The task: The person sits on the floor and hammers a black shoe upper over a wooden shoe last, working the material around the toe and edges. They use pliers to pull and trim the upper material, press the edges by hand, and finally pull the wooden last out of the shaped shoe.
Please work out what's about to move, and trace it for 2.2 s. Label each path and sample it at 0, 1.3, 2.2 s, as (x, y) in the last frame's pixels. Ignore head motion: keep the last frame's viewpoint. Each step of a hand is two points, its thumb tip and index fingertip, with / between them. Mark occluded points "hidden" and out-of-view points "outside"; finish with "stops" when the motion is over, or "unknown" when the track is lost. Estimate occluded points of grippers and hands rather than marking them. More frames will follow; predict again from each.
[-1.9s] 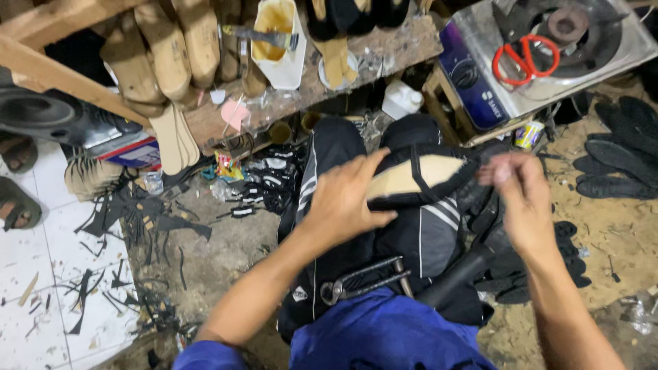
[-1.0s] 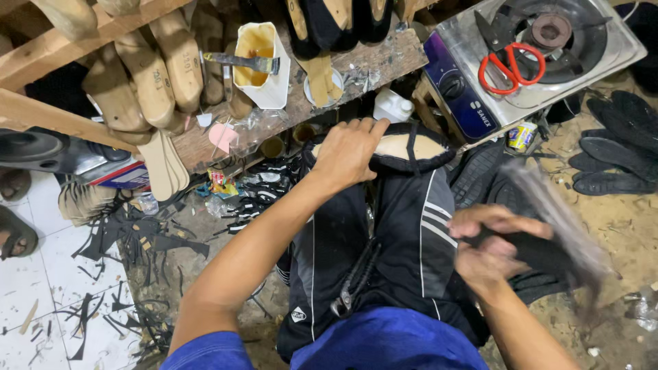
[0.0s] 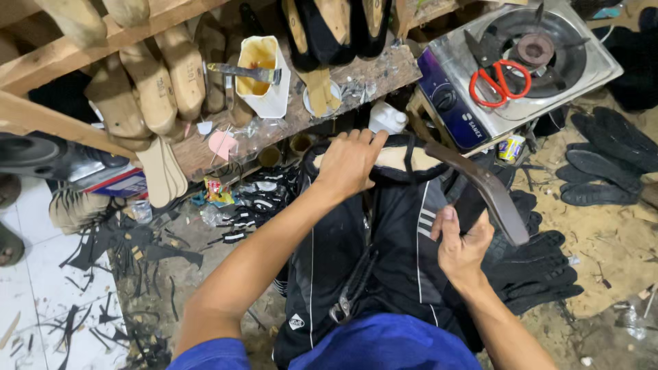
black shoe on a wooden last: (385, 159) (401, 151) (371, 214)
cobbler's hammer with black handle: (475, 195) (439, 319) (454, 286)
left hand: (369, 184)/(380, 137) (394, 200)/(377, 129) (312, 140)/(373, 143)
right hand: (446, 198)/(461, 174) (460, 290)/(462, 276) (375, 279)/(401, 235)

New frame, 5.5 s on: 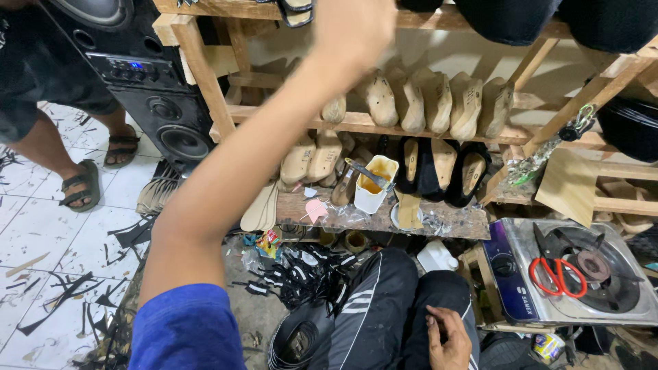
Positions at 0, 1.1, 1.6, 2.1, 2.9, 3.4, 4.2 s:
bare wooden shoe last: (467, 106) (467, 106) (467, 106) (467, 106) (467, 106) (475, 113) (417, 322)
left hand: (381, 5)/(383, 5) (330, 331)/(336, 326) (306, 135)/(303, 115) (383, 141)/(379, 109) (464, 147)/(463, 115) (481, 93)/(476, 93) (390, 298)/(372, 265)
right hand: (432, 317)/(431, 308) (429, 322)/(426, 315) (424, 318)/(423, 311) (431, 323)/(428, 313) (432, 325)/(428, 314) (440, 332)/(437, 323) outside/(436, 305)

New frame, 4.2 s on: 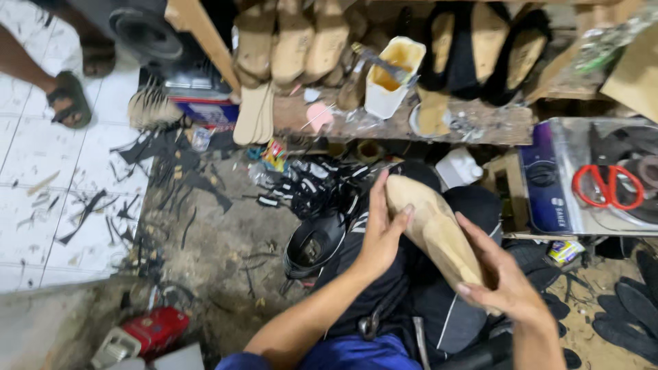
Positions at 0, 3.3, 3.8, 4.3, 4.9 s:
bare wooden shoe last: (437, 236) (422, 210) (422, 210) (422, 210) (458, 230)
black insole: hidden hidden hidden outside (369, 185)
right hand: (460, 288)/(460, 218) outside unknown

